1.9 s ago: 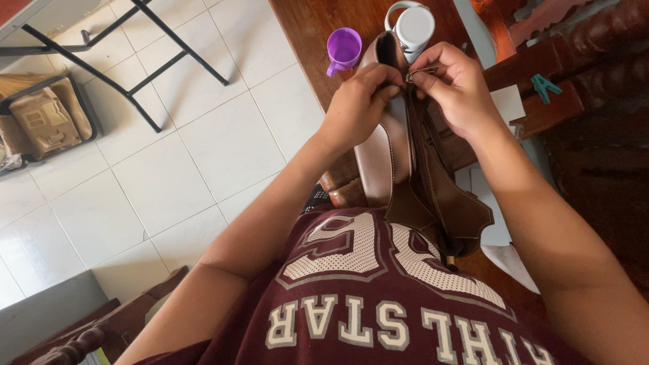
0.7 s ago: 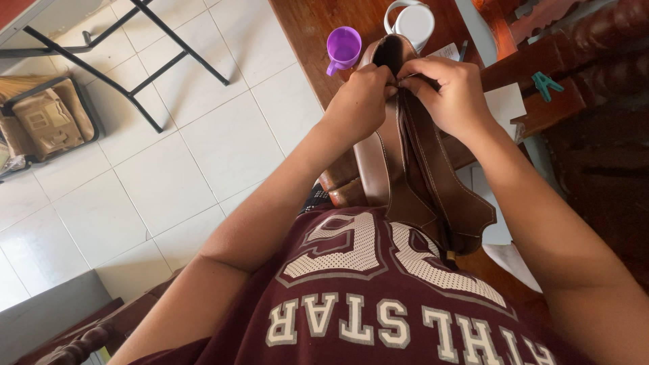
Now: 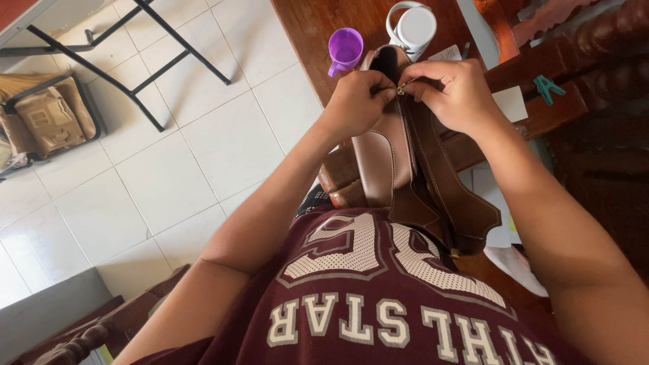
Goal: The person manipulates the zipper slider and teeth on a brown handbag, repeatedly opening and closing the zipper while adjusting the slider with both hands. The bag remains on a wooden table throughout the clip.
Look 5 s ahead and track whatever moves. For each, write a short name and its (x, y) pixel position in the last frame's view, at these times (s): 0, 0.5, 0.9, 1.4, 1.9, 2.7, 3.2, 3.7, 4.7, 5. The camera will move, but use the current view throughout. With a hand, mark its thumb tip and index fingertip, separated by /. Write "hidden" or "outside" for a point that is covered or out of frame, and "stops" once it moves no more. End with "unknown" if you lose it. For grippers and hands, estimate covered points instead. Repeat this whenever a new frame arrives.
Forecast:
brown leather handbag: (416, 155) (411, 161) (412, 162) (413, 157) (413, 155) (412, 156) (406, 159) (410, 155) (406, 157) (405, 162)
left hand: (391, 94)/(392, 92) (387, 95)/(386, 91) (388, 98)/(389, 95) (395, 101)/(394, 92) (400, 90)/(400, 84) (396, 88)/(394, 85) (388, 86)/(388, 86) (395, 85)/(402, 72) (395, 97)/(392, 89) (400, 76)/(391, 95)
right hand: (408, 88)/(404, 76) (405, 89)/(400, 79) (404, 93)/(399, 86) (408, 90)/(406, 85) (416, 82)/(413, 78) (412, 86)/(409, 77) (406, 87)/(405, 79) (413, 79)/(412, 71) (419, 81)/(417, 74) (411, 96)/(404, 87)

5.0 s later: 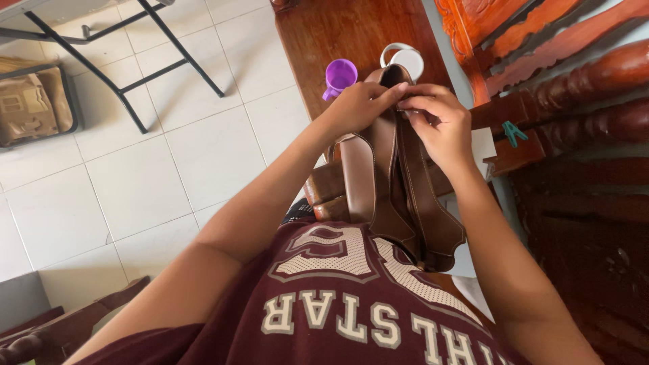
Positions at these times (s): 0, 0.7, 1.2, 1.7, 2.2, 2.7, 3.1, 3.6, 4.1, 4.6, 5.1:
brown leather handbag: (398, 170) (398, 169) (396, 168) (397, 166) (403, 165) (405, 160) stops
left hand: (401, 92)/(389, 109) (401, 92)/(396, 91) (397, 88)/(398, 92) (393, 88)/(393, 95) (393, 87)/(393, 90) (394, 81)/(395, 83) (395, 82)/(396, 83) (402, 90)/(401, 91) (400, 100)/(390, 87) (409, 111)/(402, 104) (406, 98)/(402, 95)
right hand: (410, 110)/(404, 101) (401, 121)/(397, 109) (415, 111)/(414, 101) (423, 104)/(418, 100) (423, 109)/(417, 104) (414, 115)/(412, 108) (425, 114)/(417, 100) (400, 114)/(399, 73) (404, 97)/(408, 85) (412, 89)/(412, 84) (412, 105)/(403, 87)

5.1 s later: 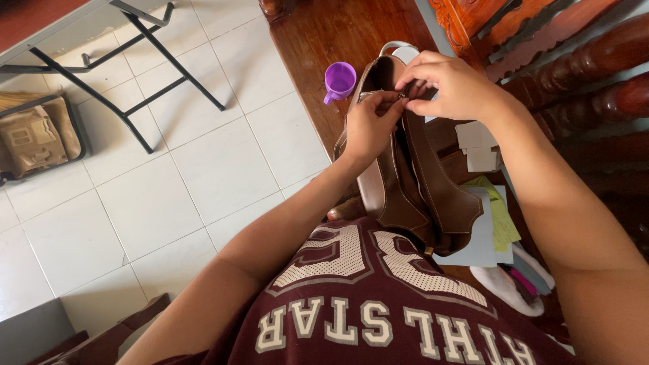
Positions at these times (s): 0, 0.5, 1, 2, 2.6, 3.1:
left hand: (404, 101)/(400, 98) (401, 103)/(400, 99) (385, 98)/(384, 79) (387, 106)/(392, 99) (393, 115)/(394, 103) (393, 118)/(394, 103)
right hand: (411, 107)/(400, 91) (410, 104)/(406, 93) (406, 104)/(402, 93) (412, 100)/(414, 91) (417, 101)/(421, 99) (412, 104)/(418, 97)

